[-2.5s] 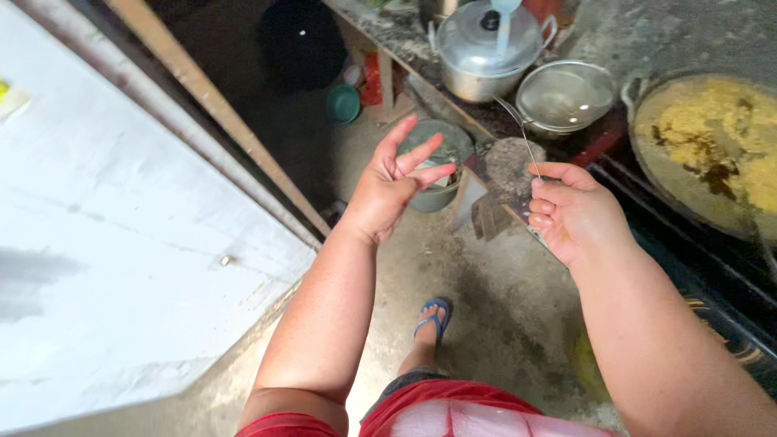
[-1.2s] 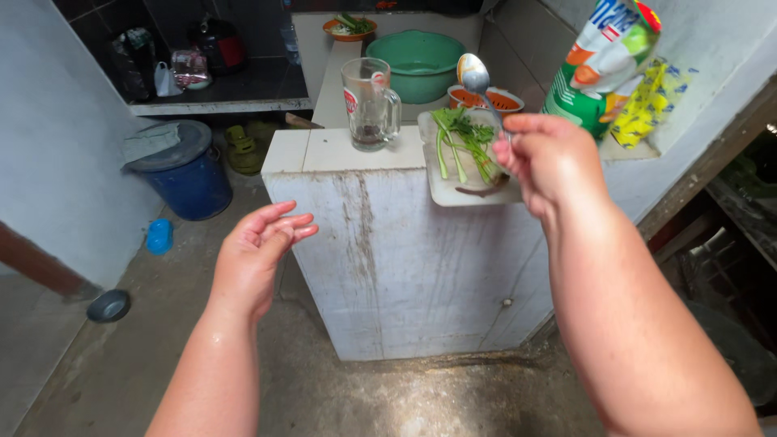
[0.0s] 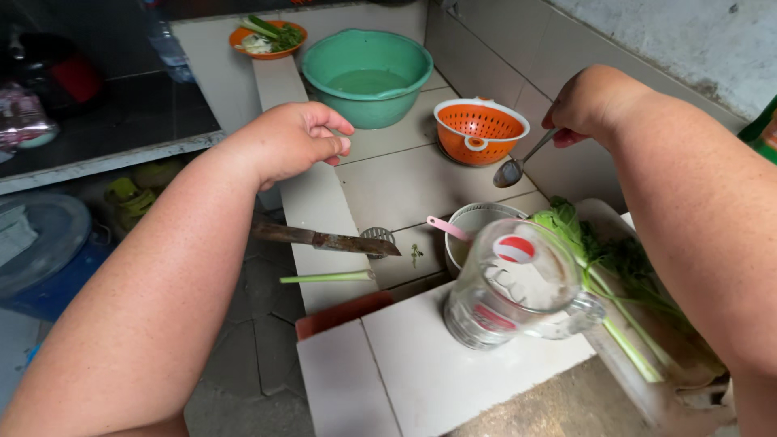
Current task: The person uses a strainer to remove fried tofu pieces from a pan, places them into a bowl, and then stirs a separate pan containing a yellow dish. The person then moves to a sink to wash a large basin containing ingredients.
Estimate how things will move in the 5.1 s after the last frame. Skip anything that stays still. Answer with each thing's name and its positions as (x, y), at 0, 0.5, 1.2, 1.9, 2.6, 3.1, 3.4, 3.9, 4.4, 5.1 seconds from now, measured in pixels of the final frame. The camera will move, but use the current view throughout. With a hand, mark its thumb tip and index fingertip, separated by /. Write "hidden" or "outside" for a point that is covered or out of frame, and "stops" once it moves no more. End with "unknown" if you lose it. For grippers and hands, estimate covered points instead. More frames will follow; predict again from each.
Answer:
left hand: (343, 148)/(350, 136) (361, 134)/(377, 124) outside outside outside outside outside outside outside outside
right hand: (557, 116)/(544, 124) (585, 128)/(575, 119) outside outside outside outside outside unknown

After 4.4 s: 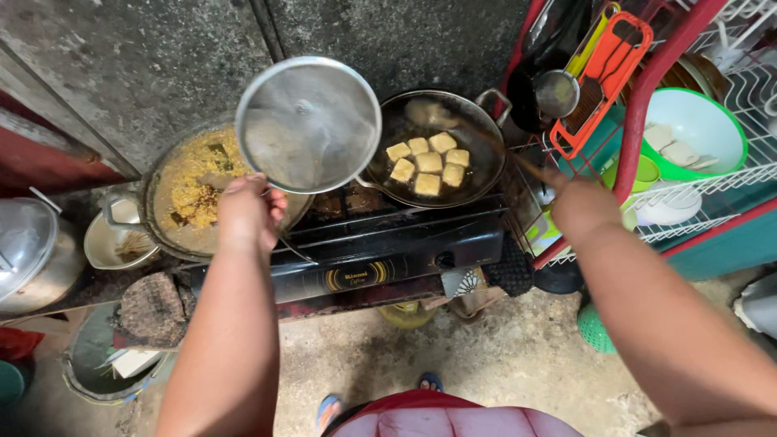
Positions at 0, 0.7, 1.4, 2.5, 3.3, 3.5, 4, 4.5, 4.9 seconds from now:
round metal mesh strainer: (308, 125) (338, 109) (337, 89) (401, 135) (398, 108) (393, 105) (380, 108) (377, 119) (388, 134)
wooden-handled metal spatula: (492, 143) (509, 150) (484, 190) (506, 165) (514, 149) (509, 182) (489, 193) (499, 186) (516, 184)
batch of golden fried tofu: (427, 163) (427, 163) (415, 147) (435, 132) (414, 117) (411, 113) (397, 116) (390, 128) (396, 144)
left hand: (259, 174)/(267, 178) (296, 134)/(298, 149) (298, 110)/(298, 127) (372, 144)/(377, 145) (357, 120)/(366, 122) (354, 118)/(362, 119) (342, 119)/(351, 120) (343, 126)/(349, 129) (363, 135)/(367, 142)
right hand: (567, 200)/(547, 170) (563, 148)/(565, 143) (528, 204)/(519, 193) (563, 201)/(558, 175) (566, 176)/(569, 171) (556, 186)/(562, 189) (518, 215)/(513, 205) (540, 218)/(539, 205) (572, 218)/(566, 203)

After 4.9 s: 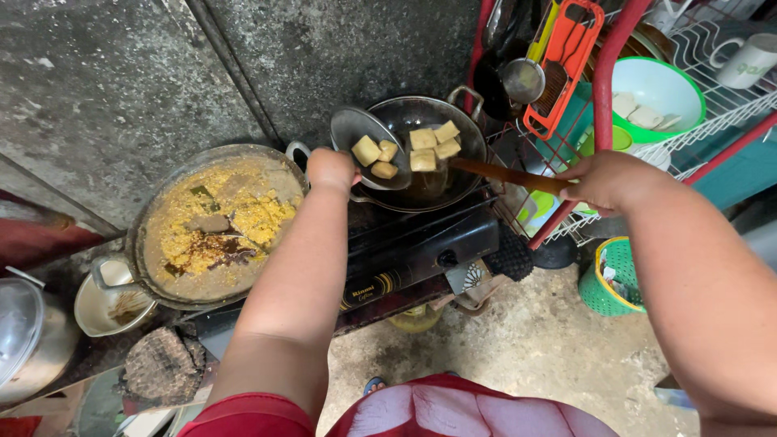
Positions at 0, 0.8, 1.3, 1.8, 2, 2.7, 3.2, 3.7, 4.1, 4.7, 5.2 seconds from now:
round metal mesh strainer: (370, 148) (385, 147) (370, 127) (369, 131) (365, 135) (396, 149) (398, 143) (400, 137) (384, 122) (390, 124) (393, 139)
wooden-handled metal spatula: (500, 174) (508, 121) (491, 176) (482, 196) (497, 186) (508, 137) (488, 124) (485, 129) (497, 161) (471, 180) (477, 185)
batch of golden fried tofu: (376, 155) (390, 144) (375, 125) (374, 128) (369, 134) (401, 147) (405, 139) (404, 137) (389, 121) (396, 123) (399, 138)
left hand: (345, 153)/(350, 159) (348, 156)/(357, 158) (333, 142)/(341, 146) (333, 144)/(340, 149) (333, 147)/(338, 152) (365, 160)/(371, 163) (367, 163)/(374, 164) (369, 162)/(375, 160) (347, 153)/(355, 152) (347, 156)/(354, 156) (351, 166)/(360, 169)
right hand: (564, 197)/(554, 184) (574, 170)/(552, 134) (554, 189)/(540, 177) (538, 206)/(525, 197) (560, 200)/(544, 192) (579, 182)/(565, 148) (571, 184)/(543, 151) (562, 189)/(551, 155) (537, 213)/(526, 182) (510, 228)/(500, 197) (503, 208)/(509, 177)

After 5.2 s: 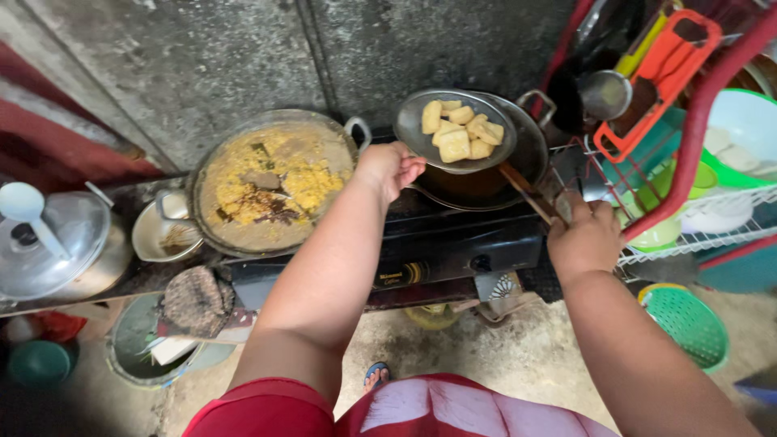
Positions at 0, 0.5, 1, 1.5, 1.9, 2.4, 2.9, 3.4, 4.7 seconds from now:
round metal mesh strainer: (455, 130) (442, 138) (410, 130) (204, 140) (138, 158) (179, 216) (158, 224) (167, 232) (167, 232)
wooden-handled metal spatula: (529, 194) (520, 183) (506, 167) (519, 183) stops
white bowl with green rim: (747, 137) (747, 137) (747, 137) (747, 137) (747, 137) (747, 137) (747, 137) (747, 137) outside
batch of golden fried tofu: (461, 130) (447, 138) (414, 128) (207, 140) (136, 158) (173, 215) (153, 227) (169, 234) (169, 234)
left hand: (406, 150)/(415, 154) (395, 166)/(401, 168) (350, 164)/(360, 167) (152, 191)/(163, 192) (123, 210)/(130, 207) (178, 250)/(177, 244) (131, 250)/(122, 263) (255, 155)/(235, 156) (640, 216)/(631, 210)
right hand: (555, 223)/(568, 192) (528, 204)/(540, 178) (508, 189)/(519, 169) (378, 167)/(380, 146) (343, 166)/(344, 149) (349, 179)/(348, 161) (383, 183)/(388, 176) (588, 177)/(597, 176) outside

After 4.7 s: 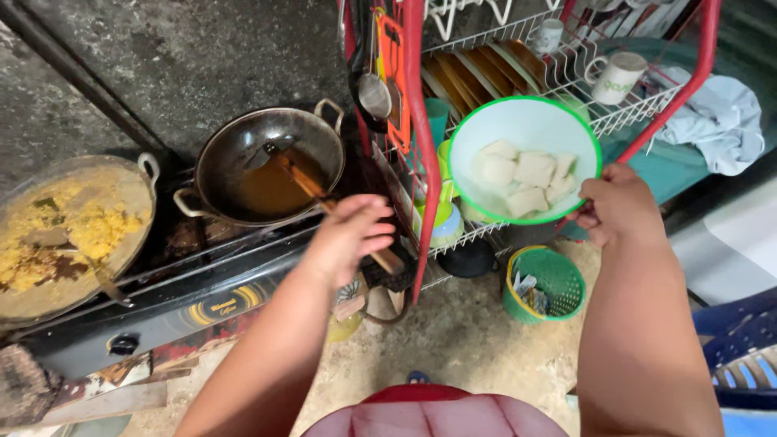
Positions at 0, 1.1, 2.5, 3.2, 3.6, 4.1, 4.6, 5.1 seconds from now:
white bowl with green rim: (524, 160) (147, 330) (175, 312) (182, 317) (189, 314) (204, 314) (194, 310) (185, 311)
white raw tofu piece: hidden (176, 314) (207, 312) hidden hidden hidden hidden hidden
white raw tofu piece: hidden hidden hidden (189, 308) (215, 287) (221, 291) (239, 228) hidden
left hand: (377, 207)/(381, 202) (173, 362)/(133, 322) (198, 351)/(160, 321) (202, 357)/(164, 333) (213, 348)/(173, 322) (227, 345)/(187, 320) (214, 347)/(177, 323) (206, 350)/(167, 325)
right hand: (583, 193)/(585, 184) (232, 297)/(208, 273) (219, 319)/(207, 304) (280, 208)/(275, 199) (216, 300)/(232, 277) (222, 307)/(227, 274) (242, 241)/(244, 229) (276, 248)/(261, 246)

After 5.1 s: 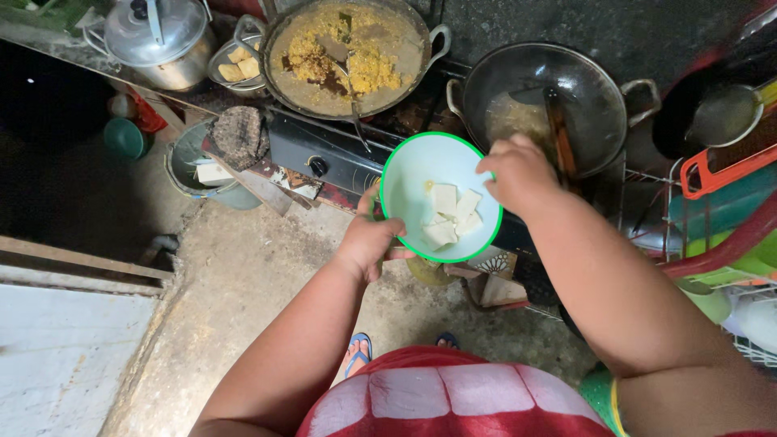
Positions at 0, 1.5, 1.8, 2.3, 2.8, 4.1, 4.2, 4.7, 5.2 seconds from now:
white raw tofu piece: (444, 198) (443, 199) (448, 196) (473, 160) hidden hidden hidden hidden hidden
white raw tofu piece: (439, 233) (439, 233) (445, 235) (435, 235) (436, 229) (502, 153) hidden hidden hidden
white raw tofu piece: (467, 225) (467, 223) (464, 223) (460, 225) (462, 218) (460, 217) (462, 216) (438, 223) (438, 223)
right hand: (492, 187)/(481, 175) (486, 177)/(486, 161) (450, 212)/(450, 186) (468, 170)/(471, 156) (466, 190)/(463, 179) (506, 155)/(509, 140) (478, 179)/(478, 163) (444, 236)/(440, 214) (448, 232)/(446, 219)

